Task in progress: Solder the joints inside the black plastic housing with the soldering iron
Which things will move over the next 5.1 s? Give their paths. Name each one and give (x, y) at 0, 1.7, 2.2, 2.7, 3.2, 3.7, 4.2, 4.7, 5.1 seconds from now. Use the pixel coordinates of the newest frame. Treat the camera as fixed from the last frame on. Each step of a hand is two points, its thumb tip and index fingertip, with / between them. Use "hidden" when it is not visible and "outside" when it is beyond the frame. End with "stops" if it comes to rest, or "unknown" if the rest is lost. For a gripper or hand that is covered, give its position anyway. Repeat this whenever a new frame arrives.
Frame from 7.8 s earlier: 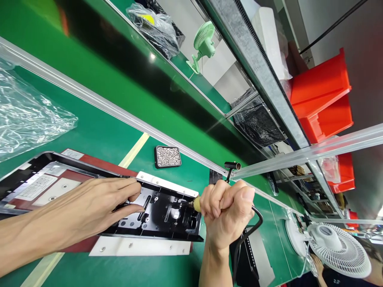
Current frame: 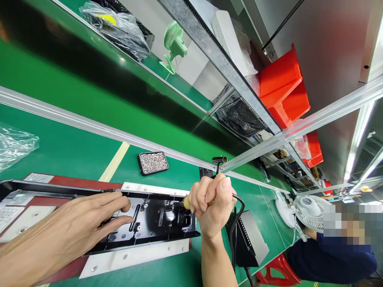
yellow-handled soldering iron: (187, 203) (186, 201) (186, 201) (185, 200) (185, 200) (184, 201) (183, 201) (197, 201) (162, 217)
right hand: (223, 171)/(210, 204) (219, 171)/(210, 202) (220, 171)/(209, 203) (223, 169)/(211, 202) (227, 168)/(214, 201) (231, 170)/(212, 200) (235, 173)/(216, 201) (269, 176)/(236, 206) (240, 172)/(211, 215)

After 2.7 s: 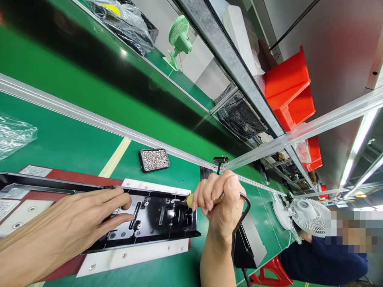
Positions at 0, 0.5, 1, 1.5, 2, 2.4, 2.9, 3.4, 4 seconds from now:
yellow-handled soldering iron: (191, 201) (191, 201) (189, 201) (189, 202) (203, 202) (169, 218) (156, 223) (148, 224) (143, 226)
left hand: (126, 210)/(122, 213) (128, 208)/(124, 217) (129, 208)/(122, 215) (127, 210)/(120, 217) (131, 209)/(122, 215) (129, 206)/(118, 218) (133, 208)/(122, 215) stops
right hand: (231, 171)/(216, 203) (236, 170)/(219, 202) (241, 172)/(218, 201) (247, 175)/(221, 203) (280, 180)/(243, 209) (255, 175)/(219, 218) (238, 172)/(210, 220) (227, 168)/(200, 218) (224, 171)/(195, 220)

